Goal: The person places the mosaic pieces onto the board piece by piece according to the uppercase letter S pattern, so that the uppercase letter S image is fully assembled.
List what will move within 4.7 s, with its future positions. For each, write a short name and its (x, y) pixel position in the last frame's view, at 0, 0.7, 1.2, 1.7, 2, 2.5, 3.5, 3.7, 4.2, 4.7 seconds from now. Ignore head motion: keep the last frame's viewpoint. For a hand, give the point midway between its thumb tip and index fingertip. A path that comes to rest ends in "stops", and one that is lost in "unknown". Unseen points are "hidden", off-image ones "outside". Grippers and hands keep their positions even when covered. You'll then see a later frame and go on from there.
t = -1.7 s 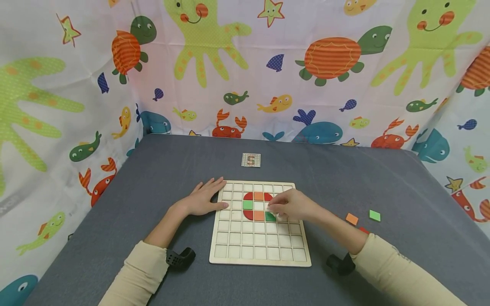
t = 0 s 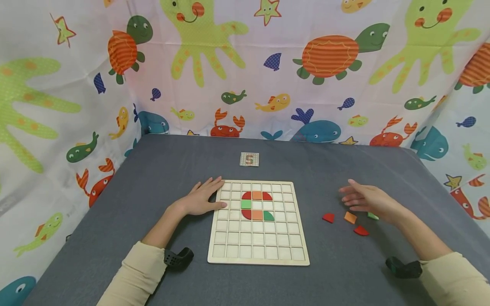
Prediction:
light green square tile: (373, 216) (373, 216) (373, 216) (373, 213) (374, 212) (376, 212) (343, 204) (335, 204) (321, 205) (308, 210)
right hand: (345, 187) (360, 186) (364, 201) (367, 209) (369, 209) (370, 210) (345, 200) (336, 201) (321, 202) (309, 208)

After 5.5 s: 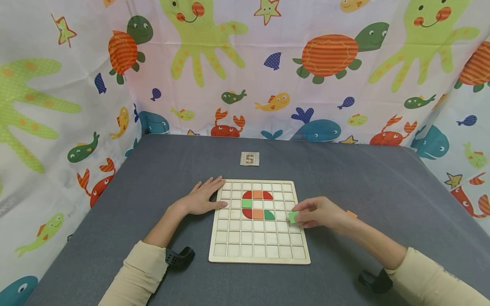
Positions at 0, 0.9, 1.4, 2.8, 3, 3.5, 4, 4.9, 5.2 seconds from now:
light green square tile: (293, 217) (278, 223) (276, 224) (270, 225) stops
right hand: (294, 215) (280, 220) (277, 220) (275, 222) (274, 221) (278, 213) (297, 192) (321, 191) (321, 191)

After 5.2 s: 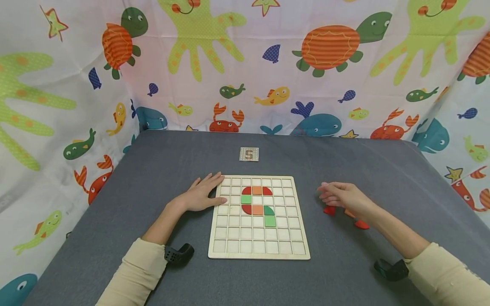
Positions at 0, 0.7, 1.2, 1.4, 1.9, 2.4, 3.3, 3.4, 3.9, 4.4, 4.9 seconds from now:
red quarter-circle tile: (329, 211) (329, 211) (328, 214) (328, 213) (333, 210) (325, 211) (301, 218) (297, 220) (283, 226) (276, 231) (273, 232)
right hand: (321, 187) (325, 200) (325, 212) (324, 212) (326, 213) (324, 210) (299, 218) (296, 219) (283, 226) (275, 229) (273, 229)

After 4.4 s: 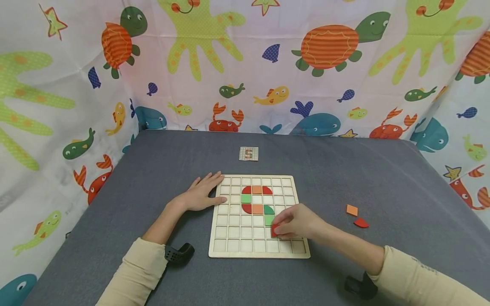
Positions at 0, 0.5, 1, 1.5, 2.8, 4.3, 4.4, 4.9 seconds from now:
right hand: (275, 229) (273, 228) (274, 229) (274, 229) (284, 221) (343, 187) (345, 187) (345, 201)

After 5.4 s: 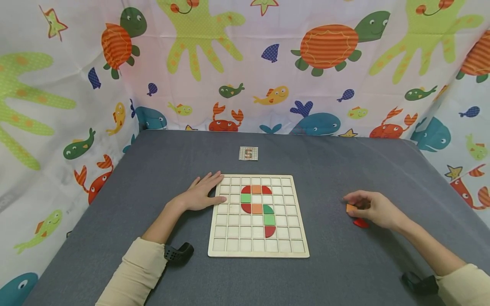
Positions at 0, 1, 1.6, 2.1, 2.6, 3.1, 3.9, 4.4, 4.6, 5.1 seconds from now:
orange square tile: (351, 209) (353, 208) (335, 202) (316, 202) (298, 205) (282, 209) (265, 221) (259, 227) stops
right hand: (346, 206) (348, 205) (336, 199) (315, 199) (298, 201) (281, 206) (264, 218) (258, 224) stops

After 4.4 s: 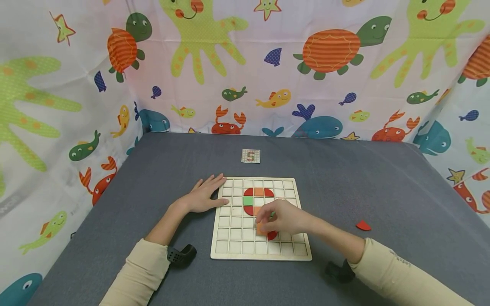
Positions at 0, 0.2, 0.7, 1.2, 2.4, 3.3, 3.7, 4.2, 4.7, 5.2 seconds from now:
right hand: (261, 226) (260, 228) (260, 230) (260, 230) (268, 202) (300, 197) (315, 195) (330, 196) (342, 201) (349, 205)

